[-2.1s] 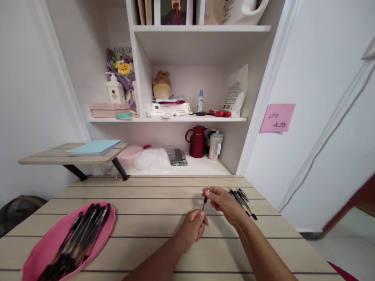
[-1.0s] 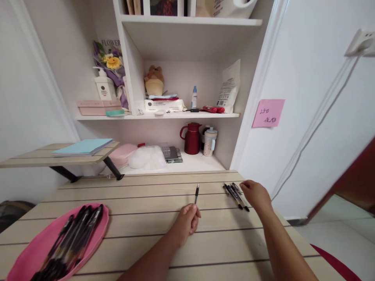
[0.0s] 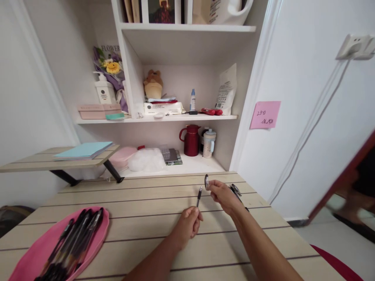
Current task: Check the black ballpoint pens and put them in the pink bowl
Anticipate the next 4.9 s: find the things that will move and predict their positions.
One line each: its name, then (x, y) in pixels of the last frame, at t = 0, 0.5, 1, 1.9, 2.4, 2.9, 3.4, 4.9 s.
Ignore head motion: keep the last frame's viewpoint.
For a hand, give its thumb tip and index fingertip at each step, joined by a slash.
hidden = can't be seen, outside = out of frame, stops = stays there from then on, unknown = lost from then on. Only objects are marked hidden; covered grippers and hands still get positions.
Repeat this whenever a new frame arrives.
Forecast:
black ballpoint pen: (198, 202) (200, 202) (200, 203) (203, 211) (206, 209) (205, 216) (93, 209) hidden
black ballpoint pen: (230, 202) (230, 202) (230, 202) (230, 202) (230, 202) (230, 202) (230, 202) (200, 209)
clear and black pen cap: (207, 182) (208, 178) (202, 188) (206, 196) (209, 200) (209, 209) (102, 197) hidden
left hand: (197, 208)/(201, 219) (200, 209)/(203, 221) (198, 206)/(203, 219) (202, 211)/(203, 222) (208, 211)/(207, 220) (208, 224)/(211, 216) (94, 212)/(100, 202) (202, 208)/(204, 209)
right hand: (207, 187)/(206, 188) (206, 182)/(207, 183) (205, 186)/(200, 183) (208, 182)/(205, 185) (211, 186)/(209, 192) (213, 196)/(208, 202) (229, 224)/(234, 235) (208, 217)/(211, 224)

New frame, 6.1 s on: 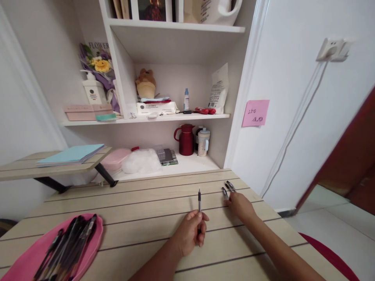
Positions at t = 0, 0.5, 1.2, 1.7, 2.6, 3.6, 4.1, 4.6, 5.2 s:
clear and black pen cap: (224, 193) (224, 193) (224, 193) (224, 193) (224, 193) (224, 193) (224, 193) (215, 191) (208, 184)
left hand: (201, 212)/(206, 220) (206, 217)/(212, 222) (206, 217)/(212, 220) (207, 217)/(210, 218) (206, 216)/(210, 221) (206, 215)/(209, 218) (204, 213)/(207, 214) stops
right hand: (228, 201)/(230, 203) (217, 187)/(217, 190) (211, 194)/(209, 195) (209, 195)/(207, 198) (210, 196)/(211, 201) (208, 196)/(211, 200) (210, 190)/(205, 193) (217, 195)/(216, 195) (206, 187)/(206, 188)

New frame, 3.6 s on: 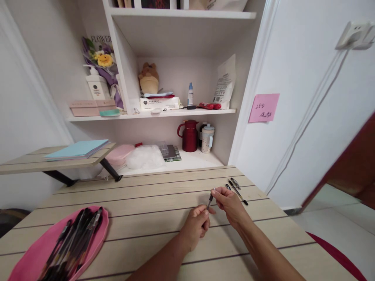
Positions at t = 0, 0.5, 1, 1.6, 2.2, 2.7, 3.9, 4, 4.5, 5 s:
black ballpoint pen: (209, 206) (207, 202) (204, 201) (205, 201) (204, 204) (205, 205) (77, 232) (76, 232) (81, 227) hidden
black ballpoint pen: (238, 193) (238, 193) (238, 193) (238, 193) (238, 193) (238, 193) (234, 194) (234, 193) (233, 196) (205, 198)
clear and black pen cap: (228, 187) (228, 187) (219, 188) (211, 180) (206, 194) (209, 196) (80, 220) (79, 221) hidden hidden
left hand: (209, 210)/(213, 213) (208, 209)/(211, 210) (206, 206)/(209, 209) (206, 207)/(210, 211) (206, 207)/(209, 212) (208, 209)/(210, 212) (71, 241)/(72, 238) (72, 239)/(71, 236) (85, 239)/(78, 245) (185, 212)/(185, 209)
right hand: (212, 192)/(214, 196) (215, 186)/(209, 189) (221, 191)/(219, 192) (210, 183)/(210, 184) (207, 187)/(205, 186) (209, 188)/(207, 190) (243, 202)/(243, 204) (243, 202)/(243, 204) (243, 204)/(242, 206) (211, 207)/(214, 212)

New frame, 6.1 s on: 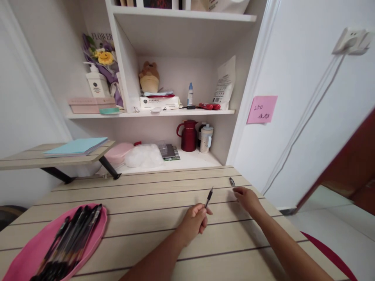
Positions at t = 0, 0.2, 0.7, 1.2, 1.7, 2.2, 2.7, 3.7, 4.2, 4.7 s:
right hand: (235, 194)/(232, 191) (220, 184)/(219, 183) (214, 186)/(214, 186) (216, 190)/(212, 186) (215, 193)/(212, 186) (215, 190)/(214, 189) (214, 192)/(214, 192) (213, 192)/(212, 191) (212, 191)/(212, 193) (210, 191)/(210, 189)

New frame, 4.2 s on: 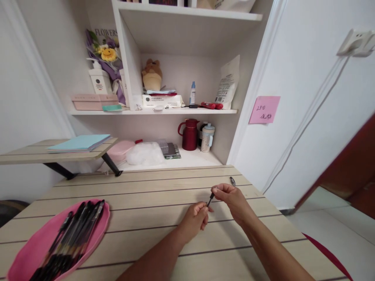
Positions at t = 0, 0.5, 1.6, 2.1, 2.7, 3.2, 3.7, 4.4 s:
black ballpoint pen: (209, 203) (208, 203) (208, 202) (207, 202) (203, 196) (204, 196) (204, 198) (202, 202)
clear and black pen cap: (233, 181) (233, 181) (233, 181) (233, 181) (232, 177) (215, 172) (207, 183) (205, 190)
left hand: (209, 209)/(213, 213) (208, 208)/(213, 212) (207, 209)/(211, 210) (207, 208)/(211, 209) (203, 202)/(206, 206) (203, 202)/(207, 207) (203, 202)/(207, 207) (202, 204)/(205, 212)
right hand: (214, 189)/(214, 191) (212, 189)/(212, 187) (214, 188)/(212, 187) (215, 190)/(215, 189) (229, 177)/(232, 179) (216, 170)/(214, 169) (206, 181)/(206, 176) (204, 187)/(205, 189)

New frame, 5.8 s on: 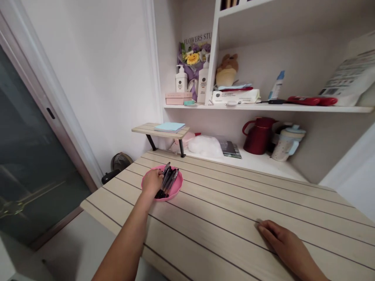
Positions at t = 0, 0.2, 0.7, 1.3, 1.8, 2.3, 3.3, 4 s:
left hand: (163, 176)/(164, 177) (160, 180)/(162, 181) (183, 176)/(185, 174) (207, 162)/(210, 157) (202, 161)/(200, 147) (207, 161)/(206, 146) (173, 160)/(168, 162) (152, 173)/(154, 171)
right hand: (260, 228)/(260, 235) (260, 229)/(259, 234) (260, 215)/(259, 223) (265, 181)/(265, 175) (283, 175)/(301, 162) (288, 174)/(311, 161) (251, 199)/(255, 210) (248, 217)/(257, 231)

